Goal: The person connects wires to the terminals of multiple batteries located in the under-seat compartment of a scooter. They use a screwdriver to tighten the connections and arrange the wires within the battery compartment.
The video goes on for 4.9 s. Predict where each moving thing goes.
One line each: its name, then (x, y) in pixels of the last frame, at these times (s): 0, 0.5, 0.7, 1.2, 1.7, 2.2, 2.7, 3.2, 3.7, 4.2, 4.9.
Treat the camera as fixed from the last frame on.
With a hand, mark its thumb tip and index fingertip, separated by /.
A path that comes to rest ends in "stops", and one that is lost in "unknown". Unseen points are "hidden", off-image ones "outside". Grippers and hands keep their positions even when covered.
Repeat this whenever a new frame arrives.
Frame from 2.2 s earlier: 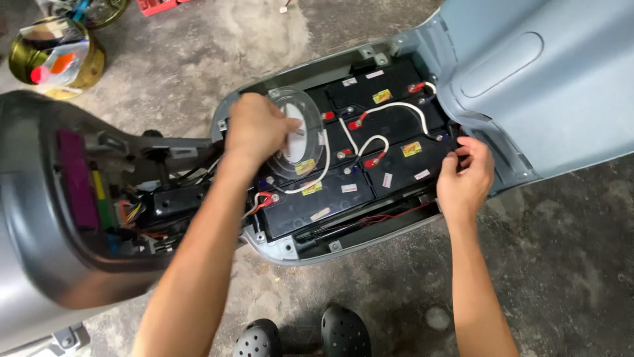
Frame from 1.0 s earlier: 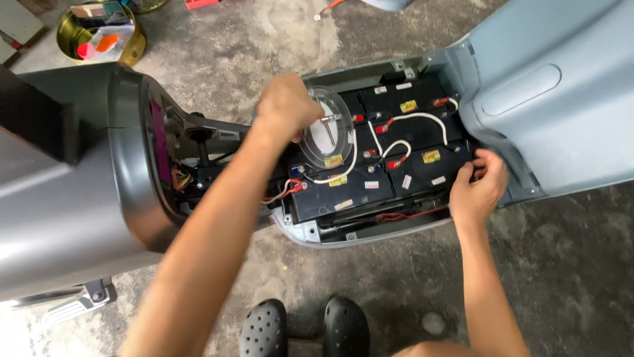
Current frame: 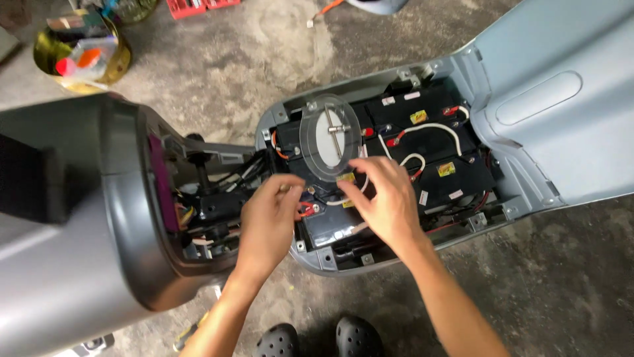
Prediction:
small screwdriver: (284, 187) (312, 190) (313, 189) hidden hidden hidden hidden hidden (285, 187) hidden hidden
left hand: (298, 193)/(302, 186) (311, 184)/(310, 180) (312, 183)/(310, 181) (319, 184)/(307, 185) (332, 186)/(304, 196) (315, 184)/(306, 189) (317, 183)/(302, 191) (286, 173)/(264, 206) (279, 191)/(265, 199) (320, 155)/(316, 147) (375, 104)/(370, 102)
right hand: (342, 185)/(353, 163) (329, 208)/(334, 197) (329, 206)/(334, 199) (327, 207)/(334, 199) (318, 197)/(323, 191) (316, 194)/(320, 187) (314, 194)/(320, 192) (312, 191)/(312, 182) (345, 156)/(348, 139) (365, 187)/(374, 172) (370, 173)/(376, 167)

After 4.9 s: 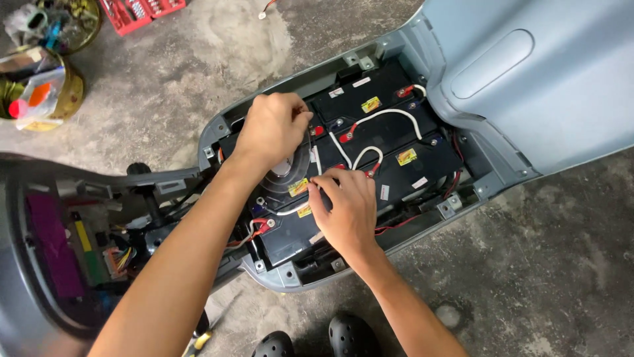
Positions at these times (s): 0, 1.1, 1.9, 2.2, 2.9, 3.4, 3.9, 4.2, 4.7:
long white jumper wire: (319, 171) (319, 171) (319, 171) (319, 171) (319, 171) (325, 187) (329, 186) (333, 200) (366, 213)
left hand: (307, 114)/(303, 112) (331, 119)/(310, 120) (327, 130)/(309, 111) (324, 120)/(304, 119) (291, 142)/(280, 130) (303, 218)/(306, 216) (306, 216)/(306, 221) (305, 233)/(312, 223) (325, 272)/(330, 263)
right hand: (310, 186)/(314, 179) (309, 188)/(313, 180) (308, 188)/(312, 180) (308, 188)/(313, 180) (323, 128)/(324, 110) (314, 133)/(317, 128) (321, 128)/(320, 122) (267, 132)/(263, 124) (359, 217)/(351, 211)

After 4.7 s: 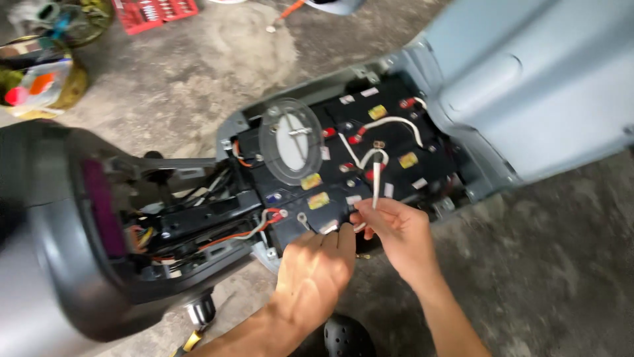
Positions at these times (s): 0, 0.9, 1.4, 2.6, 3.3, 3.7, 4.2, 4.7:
long white jumper wire: (373, 206) (412, 330) (408, 320) stops
small screwdriver: hidden (309, 172) (339, 172) hidden hidden hidden hidden hidden
left hand: (336, 260)/(343, 250) (313, 176)/(310, 170) (339, 171)/(338, 168) (343, 173)/(337, 172) (350, 178)/(333, 177) (338, 182)/(342, 179) (342, 182)/(342, 180) (317, 115)/(273, 158)
right hand: (366, 211)/(358, 206) (412, 317)/(420, 318) (424, 203)/(429, 193) (367, 147)/(368, 143) (336, 188)/(347, 181) (339, 189)/(351, 178) (341, 188)/(351, 182) (347, 183)/(347, 173)

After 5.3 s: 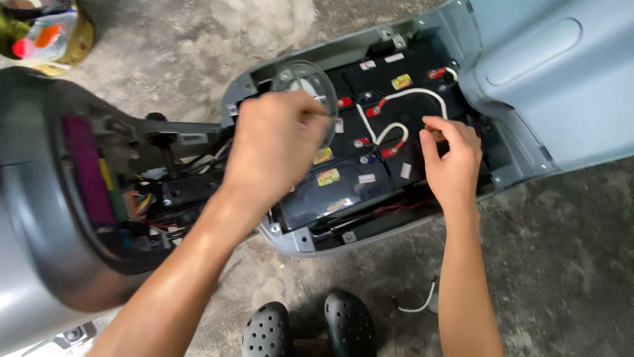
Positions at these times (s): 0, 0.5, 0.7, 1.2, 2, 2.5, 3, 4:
short U-shaped white jumper wire: (397, 125) (397, 125) (397, 125) (397, 125) (397, 125) (397, 125) (397, 125) (457, 158)
small screwdriver: (319, 116) hidden hidden hidden hidden hidden hidden (344, 54)
left hand: (320, 113)/(316, 112) (412, 138)/(406, 136) (407, 141)/(404, 136) (407, 150)/(398, 138) (399, 142)/(395, 140) (413, 83)/(376, 99) (359, 6)/(327, 51) (338, 18)/(319, 69)
right hand: (424, 133)/(427, 121) (413, 140)/(416, 130) (412, 139)/(417, 130) (401, 157)/(407, 146) (392, 161)/(403, 152) (395, 156)/(397, 149) (311, 148)/(310, 134) (470, 156)/(477, 151)

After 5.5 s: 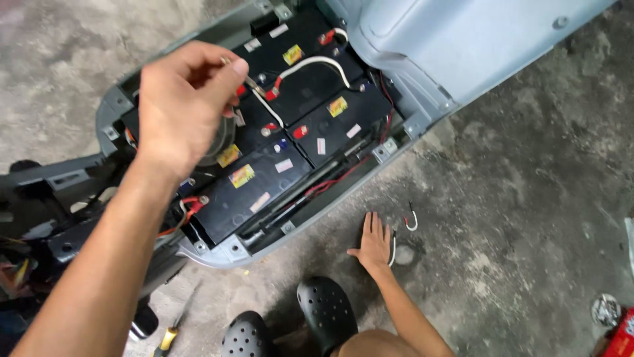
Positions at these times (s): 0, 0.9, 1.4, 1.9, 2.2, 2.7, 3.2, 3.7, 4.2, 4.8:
small screwdriver: (245, 78) (267, 77) (275, 76) hidden hidden hidden hidden hidden hidden hidden
left hand: (242, 66)/(240, 67) (272, 79)/(272, 75) (274, 72)/(274, 66) (289, 83)/(269, 67) (292, 73)/(277, 70) (293, 73)/(276, 71) (285, 76)/(273, 78) (285, 75)/(278, 72) outside/(213, 19) (163, 6)/(160, 42)
right hand: (349, 252)/(369, 213) (314, 127)/(340, 126) (290, 90)/(286, 73) (287, 95)/(288, 84) (285, 99)/(290, 88) (285, 97)/(287, 87) (285, 99)/(287, 89) (283, 102)/(287, 88) (282, 96)/(279, 90) (280, 100)/(277, 90)

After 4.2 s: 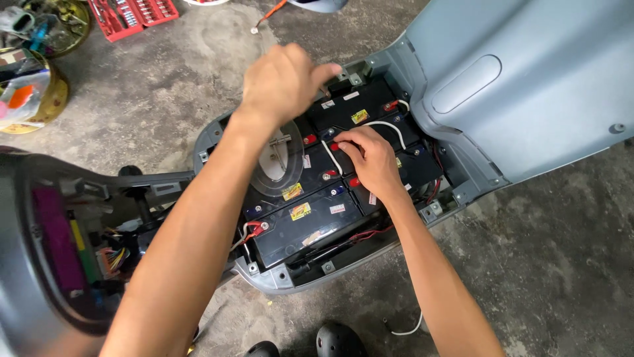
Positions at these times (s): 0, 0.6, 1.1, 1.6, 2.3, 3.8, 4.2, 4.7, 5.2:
small screwdriver: hidden hidden hidden hidden hidden (402, 127) (399, 110) (384, 95) (343, 69)
left hand: (338, 67)/(300, 78) (264, 64)/(252, 88) (275, 80)/(259, 97) (266, 82)/(250, 100) (269, 89)/(251, 104) (407, 117)/(407, 111) (404, 100)/(401, 96) (385, 85)/(383, 81) (340, 58)/(336, 55)
right hand: (341, 143)/(339, 138) (338, 145)/(336, 137) (336, 147)/(329, 132) (338, 149)/(330, 130) (346, 123)/(341, 106) (417, 159)/(422, 135) (396, 154)/(400, 132) (398, 143)/(401, 136) (344, 154)/(338, 139)

